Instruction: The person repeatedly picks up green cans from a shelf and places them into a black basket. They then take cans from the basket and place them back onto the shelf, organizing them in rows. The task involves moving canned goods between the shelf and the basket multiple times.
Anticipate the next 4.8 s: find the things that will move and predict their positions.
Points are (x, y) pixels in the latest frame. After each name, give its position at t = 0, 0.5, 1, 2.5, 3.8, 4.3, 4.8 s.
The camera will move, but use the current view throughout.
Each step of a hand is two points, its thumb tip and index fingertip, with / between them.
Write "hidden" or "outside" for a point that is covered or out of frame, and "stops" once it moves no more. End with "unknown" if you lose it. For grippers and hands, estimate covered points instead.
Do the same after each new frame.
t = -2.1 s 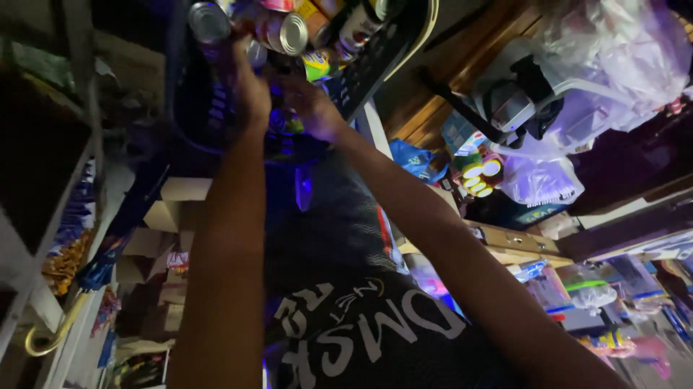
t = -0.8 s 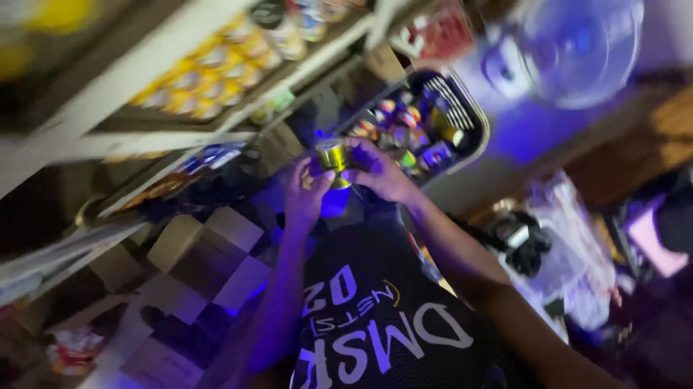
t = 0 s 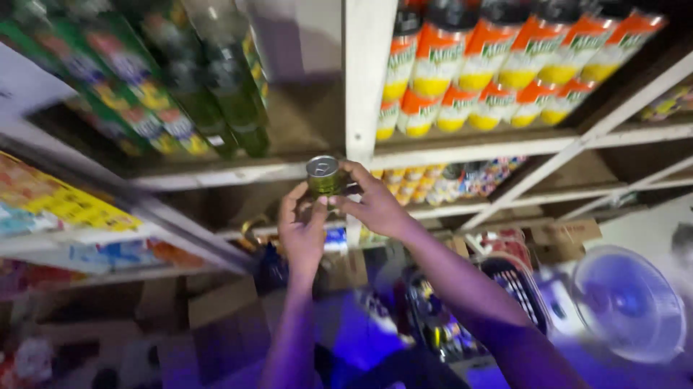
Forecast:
stack of small olive-gold cans: (324, 184) (291, 120) (287, 100) (290, 87) hidden hidden hidden
left hand: (323, 201)/(309, 185) (291, 148)/(281, 123) (297, 134)/(288, 106) (304, 121)/(288, 102) (450, 324)/(446, 318) (474, 320)/(470, 313) (485, 318)/(483, 306)
right hand: (332, 202)/(338, 164) (296, 138)/(305, 97) (310, 86)/(298, 90) (303, 88)/(301, 75) (446, 353)/(445, 350) (489, 324)/(488, 321) (504, 316)/(512, 313)

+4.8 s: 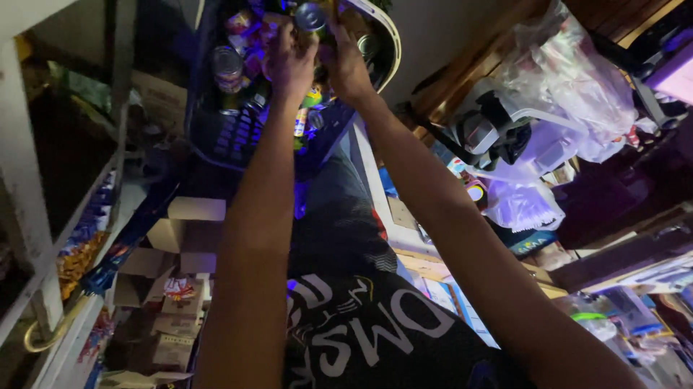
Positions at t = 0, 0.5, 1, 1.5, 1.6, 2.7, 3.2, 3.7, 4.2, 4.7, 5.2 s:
stack of small olive-gold cans: (309, 28) (279, 136) (110, 363) outside outside outside outside outside outside outside hidden
left hand: (312, 44)/(297, 23) (279, 142)/(271, 117) (165, 301)/(128, 282) outside outside outside outside outside outside outside (184, 295)/(187, 281)
right hand: (321, 46)/(329, 18) (294, 139)/(287, 107) (155, 288)/(128, 263) outside outside outside outside outside outside outside (216, 275)/(205, 264)

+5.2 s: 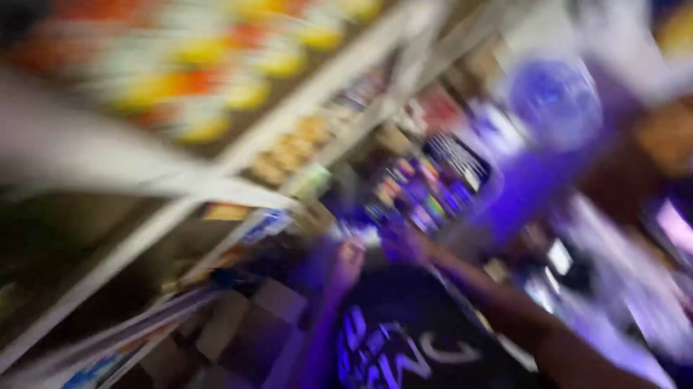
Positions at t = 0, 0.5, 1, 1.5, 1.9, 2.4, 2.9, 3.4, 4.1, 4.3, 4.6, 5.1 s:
stack of small olive-gold cans: hidden hidden hidden hidden (460, 173) (442, 165) (356, 178) (160, 211) (66, 167) (60, 169) (56, 168) (50, 168)
left hand: (360, 246)/(360, 243) (429, 219)/(426, 216) (442, 174)/(439, 170) unknown
right hand: (386, 244)/(382, 234) (446, 229)/(446, 228) (456, 176)/(456, 171) (441, 178)/(443, 177) (465, 169)/(458, 170) (455, 170)/(449, 152) (372, 196)/(359, 164) (188, 237)/(151, 182) (94, 176)/(55, 125) (93, 177)/(51, 132) (89, 176)/(53, 133) (85, 175)/(52, 128)

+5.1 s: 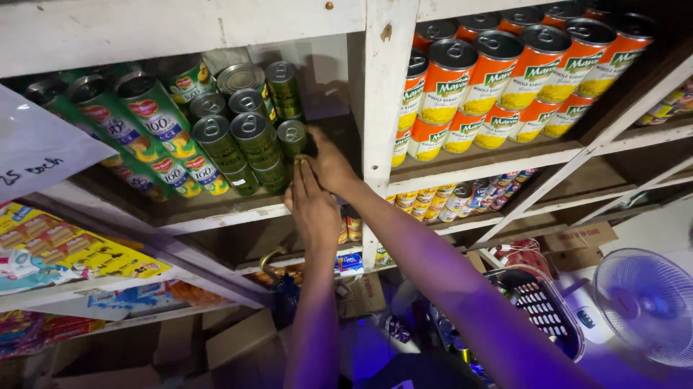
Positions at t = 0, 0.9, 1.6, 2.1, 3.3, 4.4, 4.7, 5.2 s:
stack of small olive-gold cans: (292, 143) hidden hidden hidden hidden (305, 154) hidden hidden
stack of small olive-gold cans: hidden hidden hidden (485, 318) (496, 284) (326, 181) (312, 142) (302, 125)
left hand: (321, 189)/(302, 160) (398, 313)/(396, 308) (504, 323)/(506, 316) (483, 310)/(486, 306) (490, 299)/(478, 279) (330, 211)/(313, 195) (333, 188)/(316, 168) (335, 172)/(305, 150)
right hand: (299, 157)/(304, 125) (402, 309)/(399, 297) (509, 329)/(514, 323) (477, 314)/(479, 312) (508, 301)/(506, 279) (328, 204)/(338, 166) (307, 156)/(322, 120) (294, 138)/(305, 102)

